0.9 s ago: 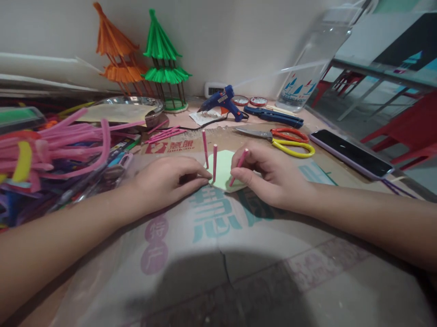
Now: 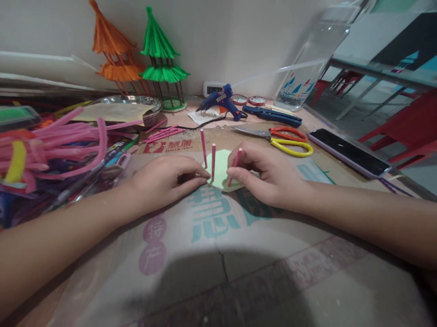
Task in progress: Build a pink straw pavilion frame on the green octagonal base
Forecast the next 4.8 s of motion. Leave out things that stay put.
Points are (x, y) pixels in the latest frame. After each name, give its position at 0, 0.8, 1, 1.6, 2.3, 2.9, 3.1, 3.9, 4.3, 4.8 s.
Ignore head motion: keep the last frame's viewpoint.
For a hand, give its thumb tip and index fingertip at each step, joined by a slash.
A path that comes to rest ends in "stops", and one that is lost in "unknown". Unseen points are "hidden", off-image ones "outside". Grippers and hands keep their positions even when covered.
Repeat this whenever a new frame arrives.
green octagonal base: (223, 171) (224, 169) (226, 169) (227, 168) (225, 167) (216, 160) (217, 164) (202, 182) stops
short pink straw: (235, 167) (233, 170) (233, 170) (233, 170) (232, 168) (209, 155) (204, 155) (179, 156) stops
left hand: (204, 180)/(205, 182) (204, 179)/(207, 182) (204, 179)/(209, 181) (206, 180)/(206, 180) (207, 180)/(206, 178) (167, 141)/(169, 141) unknown
right hand: (226, 171)/(236, 176) (230, 176)/(231, 150) (243, 173)/(233, 150) (241, 151)/(232, 146) (234, 141)/(225, 128) (227, 178)/(222, 138) (223, 190)/(219, 146) (219, 179)/(221, 167) (219, 175)/(220, 165) (221, 173)/(219, 165)

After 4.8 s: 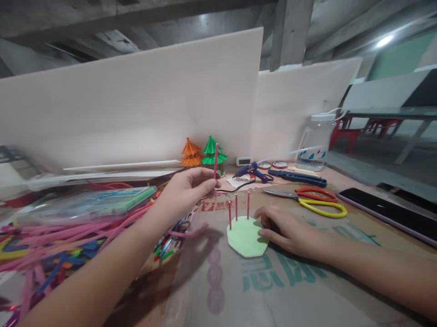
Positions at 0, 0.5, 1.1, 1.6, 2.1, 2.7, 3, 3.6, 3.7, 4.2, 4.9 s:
short pink straw: (216, 163) (223, 176) (235, 194) (222, 181) (219, 185) (207, 171) (201, 169) (200, 169) (204, 171) (213, 180) (217, 185)
blue hot glue gun: (249, 170) (249, 170) (249, 170) (249, 170) (249, 170) (249, 170) (249, 170) (279, 159) (293, 173) (291, 210) (288, 208)
left hand: (218, 181)/(219, 179) (228, 190)/(227, 193) (232, 204)/(238, 208) (235, 186)/(229, 193) (227, 177)/(223, 199) (220, 172)/(215, 177) (213, 165)/(209, 175) (215, 163)/(207, 179) (218, 165)/(211, 179) (225, 174)/(220, 186) (229, 179)/(225, 193)
right hand: (258, 231)/(255, 223) (259, 230)/(254, 222) (258, 229)/(254, 223) (258, 229)/(254, 222) (258, 229)/(254, 222) (265, 183)/(265, 176) (250, 179)/(254, 173) (269, 171)/(263, 171) (271, 179)/(266, 180) (269, 223)/(275, 219) (270, 223)/(278, 210)

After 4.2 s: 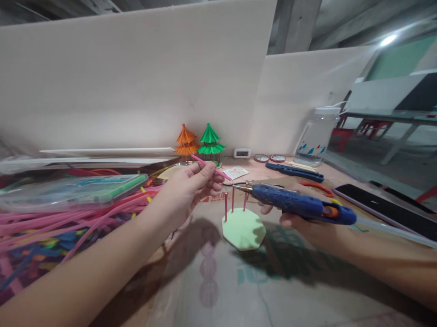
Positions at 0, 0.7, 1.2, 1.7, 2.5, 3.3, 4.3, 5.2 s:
green octagonal base: (243, 229) (243, 229) (243, 229) (243, 229) (243, 229) (243, 229) (244, 230) (254, 225)
short pink straw: (226, 207) (226, 207) (226, 207) (226, 207) (226, 207) (226, 207) hidden (239, 213)
short pink straw: (212, 168) (216, 174) (217, 174) (216, 173) (215, 172) (213, 168) (247, 203) (267, 202)
blue hot glue gun: (297, 203) (295, 202) (296, 203) (295, 202) (292, 180) (250, 163) stops
left hand: (226, 162)/(218, 176) (231, 167)/(225, 183) (232, 167)/(225, 186) (232, 166)/(225, 185) (230, 165)/(223, 181) (222, 165)/(223, 178) (237, 212)/(230, 222) (246, 245)/(231, 231)
right hand: (271, 216)/(276, 212) (273, 216)/(279, 203) (279, 217)/(279, 200) (271, 218)/(276, 199) (274, 181)/(273, 186) (249, 169)/(254, 171) (241, 193)/(247, 201) (268, 182)/(268, 196)

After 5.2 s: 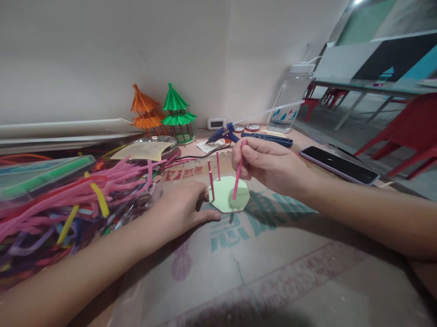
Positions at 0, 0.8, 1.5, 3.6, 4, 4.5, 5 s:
green octagonal base: (229, 194) (230, 194) (230, 195) (232, 194) (232, 194) (224, 182) (223, 180)
short pink straw: (212, 185) (215, 186) (215, 186) (215, 186) (215, 186) (215, 181) (223, 177)
short pink straw: (239, 170) (235, 186) (231, 191) (229, 199) (229, 199) (231, 182) (238, 174)
left hand: (221, 213)/(206, 203) (217, 207)/(215, 197) (217, 205)/(213, 202) (217, 206)/(208, 206) (220, 207)/(211, 203) (215, 198)/(211, 192) (211, 192)/(206, 192)
right hand: (237, 145)/(238, 162) (228, 180)/(235, 185) (224, 189)/(229, 194) unknown

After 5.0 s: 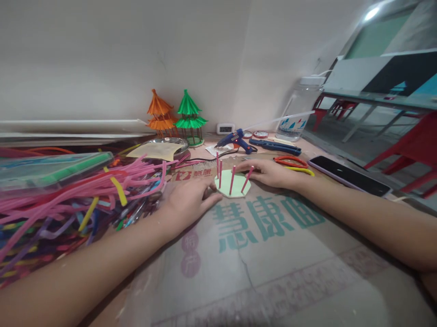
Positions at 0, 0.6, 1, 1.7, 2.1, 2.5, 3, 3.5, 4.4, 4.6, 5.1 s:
short pink straw: (232, 181) (239, 185) (231, 183) (231, 183) (231, 183) (231, 183) (231, 183) (231, 183) (231, 183) (231, 183) (223, 179)
short pink straw: (247, 179) (252, 181) (245, 181) (244, 181) (245, 181) (246, 180) (246, 180) (243, 180) (245, 181) (246, 181) (236, 180)
left hand: (220, 195)/(215, 194) (222, 197)/(218, 192) (217, 191)/(217, 191) (217, 191)/(217, 189) (217, 192)/(216, 191) (217, 191)/(216, 190) (217, 192)/(215, 191) (216, 192)/(215, 191) (217, 192)/(216, 191) (217, 191)/(216, 191) (209, 185)/(209, 180)
right hand: (245, 175)/(233, 172) (243, 174)/(238, 174) (246, 170)/(243, 174) (238, 172)/(243, 183) (238, 170)/(247, 182) (240, 170)/(234, 165) (253, 171)/(243, 166) (244, 180)/(237, 168) (250, 181)/(244, 163) (250, 177)/(244, 161) (246, 172)/(236, 159)

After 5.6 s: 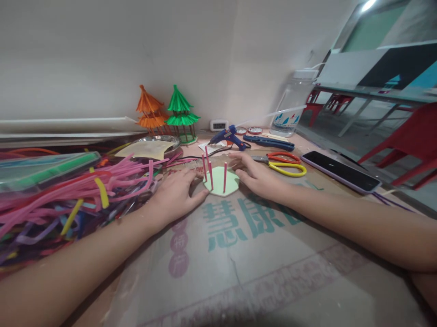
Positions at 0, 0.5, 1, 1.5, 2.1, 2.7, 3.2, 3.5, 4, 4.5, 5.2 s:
green octagonal base: (221, 181) (223, 182) (222, 186) (222, 183) (220, 183) (230, 176) (235, 177) (234, 177) (230, 180) (228, 185) (223, 188)
short pink straw: (211, 176) (210, 174) (207, 176) (211, 177) (209, 178) (233, 172) (244, 173) (241, 173) (225, 177) (216, 176) (207, 175)
short pink straw: (225, 179) (223, 179) (218, 183) (226, 180) (224, 180) (245, 170) (254, 169) (253, 169) (240, 176) (228, 182) (214, 183)
left hand: (207, 189)/(202, 182) (172, 167)/(181, 165) unknown
right hand: (237, 170)/(227, 157) (236, 172)/(225, 161) (233, 175)/(225, 164) (232, 177)/(224, 166) (220, 209)/(214, 161) (242, 190)/(225, 155) (250, 187)/(225, 162) (248, 190)/(226, 160) (241, 201)/(224, 155) (237, 207)/(221, 160) (234, 205)/(234, 183)

